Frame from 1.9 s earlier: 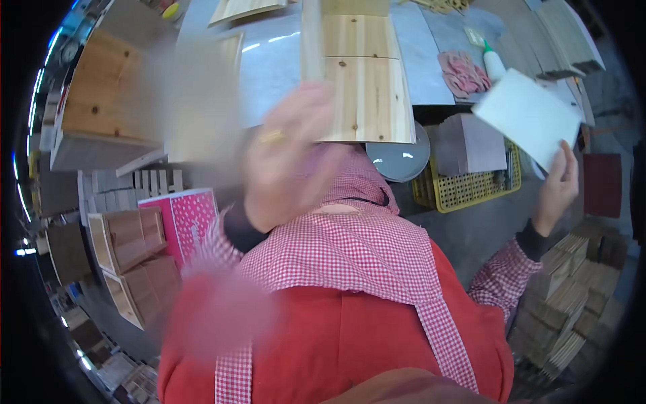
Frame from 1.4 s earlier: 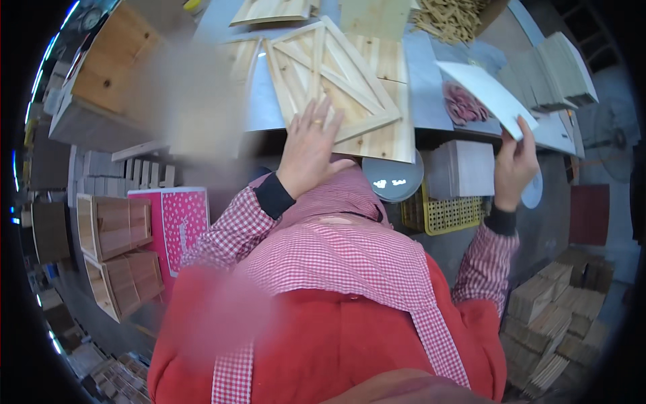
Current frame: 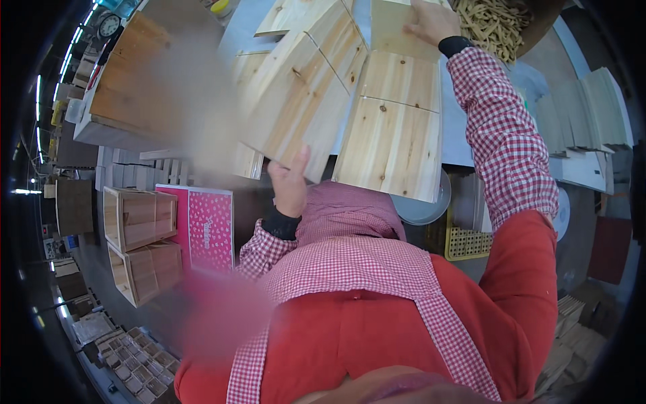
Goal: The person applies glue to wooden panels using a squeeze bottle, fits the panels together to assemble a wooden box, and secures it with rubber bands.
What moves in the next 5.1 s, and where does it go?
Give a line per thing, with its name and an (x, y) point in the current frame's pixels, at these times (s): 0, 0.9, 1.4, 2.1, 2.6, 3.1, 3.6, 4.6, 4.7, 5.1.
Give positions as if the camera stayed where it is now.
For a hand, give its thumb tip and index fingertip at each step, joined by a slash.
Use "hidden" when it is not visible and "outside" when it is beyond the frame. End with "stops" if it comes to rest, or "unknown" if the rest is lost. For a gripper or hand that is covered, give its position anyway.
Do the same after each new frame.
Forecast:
cross-braced wooden panel: (301, 86) (347, 85) (357, 95) (341, 102) (341, 102) (339, 103) (341, 104) (339, 94) (340, 93) (339, 101)
thin pale plywood divider: hidden hidden hidden (486, 123) (485, 118) (426, 101) (403, 90) (401, 79) (404, 77) (399, 87)
left hand: (304, 148)/(301, 139) (351, 164)/(344, 147) (347, 174)/(342, 151) (313, 180)/(306, 145) (312, 190)/(299, 154) (349, 163)/(339, 143) (347, 161)/(339, 145) (343, 165)/(339, 161) (342, 166)/(333, 170) (338, 175)/(323, 185)
right hand: (413, 21)/(421, 14) (413, 25)/(421, 13) (465, 62)/(481, 45) (494, 120)/(519, 118) (467, 137)/(480, 129) (477, 94)/(477, 88) (449, 81)/(450, 75) (421, 65)/(431, 56) (419, 68)/(433, 58) (414, 83)/(427, 71)

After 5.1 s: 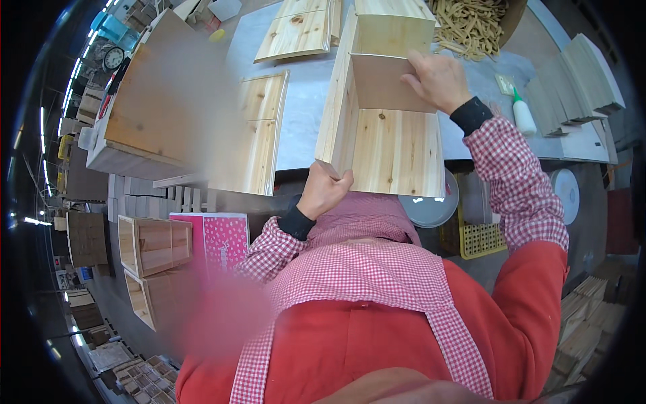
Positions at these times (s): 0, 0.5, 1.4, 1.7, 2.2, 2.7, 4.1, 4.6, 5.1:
cross-braced wooden panel: (339, 103) (341, 95) (342, 89) (342, 89) (342, 89) (342, 89) (319, 83) (330, 86) (332, 90)
thin pale plywood divider: (392, 83) (398, 72) (419, 56) stops
knotty wooden panel: (296, 28) (296, 28) (296, 28) (296, 28) (296, 20) outside (469, 80) (463, 77) (461, 92)
small yellowish plywood square: (392, 34) (392, 34) (392, 34) (392, 34) (392, 34) hidden (412, 8) (421, 8) (404, 15)
left hand: (348, 172)/(334, 184) (350, 158)/(349, 156) (331, 188)/(327, 164) (305, 162)/(303, 147) (274, 29)/(286, 29) (263, 26)/(290, 7) outside outside outside/(361, 3)
right hand: (405, 77)/(415, 64) (407, 57)/(413, 40) outside outside (500, 67)/(498, 67) (306, 64)/(319, 14) (492, 134)/(492, 125) (492, 141)/(494, 109) (472, 146)/(470, 130)

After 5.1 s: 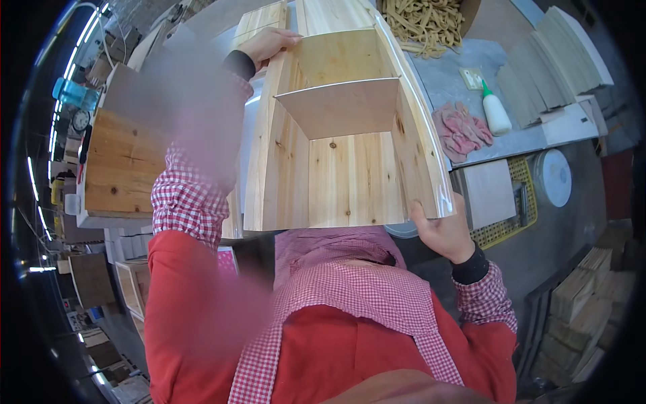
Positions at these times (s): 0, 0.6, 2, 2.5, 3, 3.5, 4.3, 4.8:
cross-braced wooden panel: (283, 141) (288, 142) (289, 173) stops
thin pale plywood divider: (343, 108) (343, 108) (343, 132) (342, 128) (342, 137) (346, 134) (333, 143) (342, 159)
knotty wooden panel: (414, 131) (416, 134) (416, 150) (411, 151) (415, 159) (416, 157) stops
small yellowish plywood square: (338, 57) (337, 62) (322, 125) stops
left hand: (296, 40)/(300, 41) (304, 41)/(306, 42) (313, 120)/(321, 105) (316, 108)/(318, 99) (318, 119)/(322, 109) (321, 108)/(320, 99) (321, 110)/(320, 95) (281, 77)/(303, 83)
right hand: (418, 206)/(417, 187) (418, 211)/(421, 197) (415, 217)/(419, 201) (409, 218)/(413, 201) (415, 218)/(424, 193) (416, 218)/(429, 193) (408, 229)/(414, 201) (420, 93)/(403, 100)

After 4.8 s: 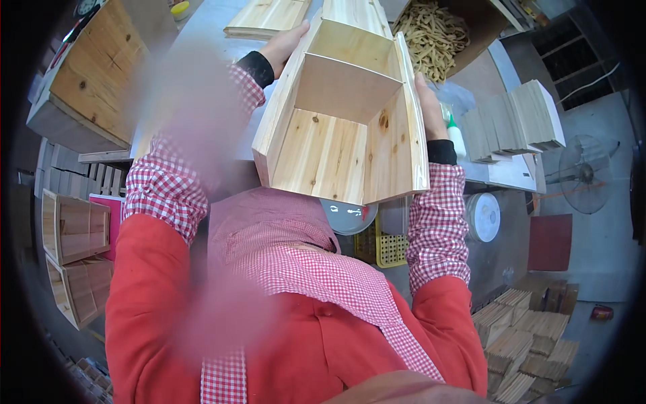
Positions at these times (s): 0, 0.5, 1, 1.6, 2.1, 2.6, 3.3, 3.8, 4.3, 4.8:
cross-braced wooden panel: (283, 101) (268, 123) (260, 160) stops
knotty wooden panel: (399, 126) (392, 132) (413, 135) (384, 175) stops
framed wooden panel with crack: hidden (173, 105) (186, 131) (267, 57) (321, 104) (301, 127) (320, 110) (364, 91) (370, 78) (338, 90)
left hand: (310, 22)/(318, 38) (295, 33)/(300, 49) (166, 179)/(176, 172) (220, 153)/(218, 111) (313, 180)/(309, 132) (263, 185)/(257, 137) (259, 156)/(264, 125) (245, 128)/(250, 95) (252, 129)/(253, 92) (209, 141)/(212, 123)
right hand: (421, 76)/(399, 80) (405, 81)/(388, 86) (468, 178)/(455, 169) (351, 305)/(351, 314) (399, 172)/(376, 136) (382, 187)/(356, 149) (371, 162)/(351, 130) (420, 170)/(437, 143) (442, 153)/(445, 127) (423, 66)/(425, 66)

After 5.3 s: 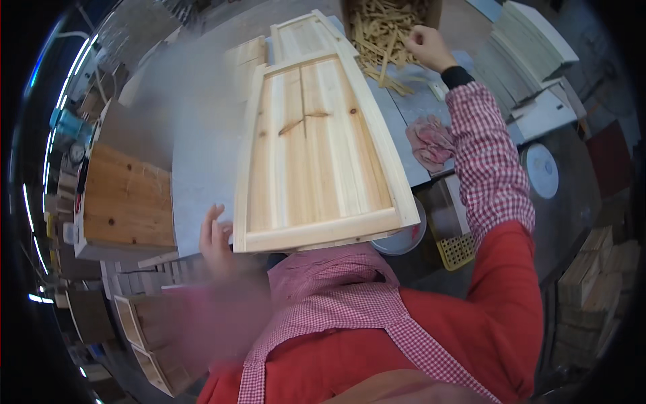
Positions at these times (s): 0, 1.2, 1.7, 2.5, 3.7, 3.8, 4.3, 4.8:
tan rubber band: (396, 50) (332, 269) hidden hidden hidden (276, 102) (321, 137) (321, 137)
left hand: (214, 222)/(213, 206) (260, 284)/(249, 274) (280, 242)/(278, 231) (400, 268)/(416, 252) (260, 239)/(250, 213) (258, 240)/(250, 215) (248, 229)/(245, 199) (266, 277)/(254, 245)
right hand: (408, 44)/(413, 47) (452, 261)/(455, 264) (416, 203)/(419, 199) (428, 215)/(427, 213) (279, 129)/(284, 117) (287, 91)/(294, 83) (407, 68)/(412, 70) (429, 29)/(433, 31)

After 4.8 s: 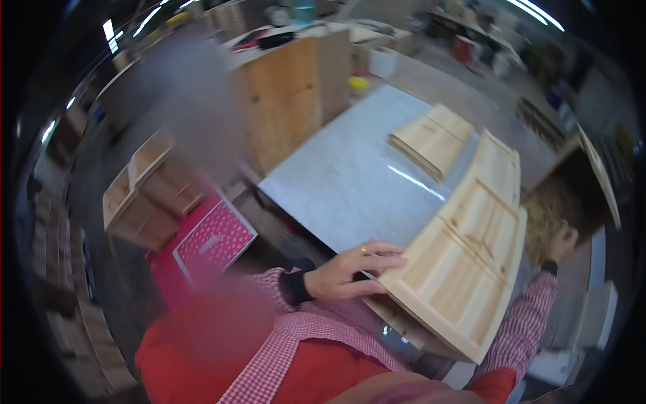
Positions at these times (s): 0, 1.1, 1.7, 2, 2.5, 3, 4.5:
framed wooden panel with crack: (466, 261) (466, 261) (466, 261) (466, 261) (466, 261) (467, 236) hidden
grooved wooden panel: (405, 299) (405, 299) (405, 299) (405, 299) (405, 299) (405, 294) (400, 190)
tan rubber band: (474, 247) (474, 247) (474, 247) (474, 247) (474, 247) (478, 225) (390, 222)
tan rubber band: hidden (398, 291) (390, 324) (396, 298) (444, 277) (436, 275) (420, 71)
left hand: (383, 290)/(402, 262) (373, 304)/(382, 304) (340, 267)/(349, 267) (341, 254)/(363, 256) (381, 203)/(387, 198) (474, 183)/(456, 188) (361, 135)/(361, 144)
right hand: (565, 226)/(566, 229) (404, 325)/(416, 320) (449, 377)/(447, 381) (446, 337)/(448, 339) (504, 326)/(515, 313) (522, 232)/(511, 243) (498, 286)/(510, 281)

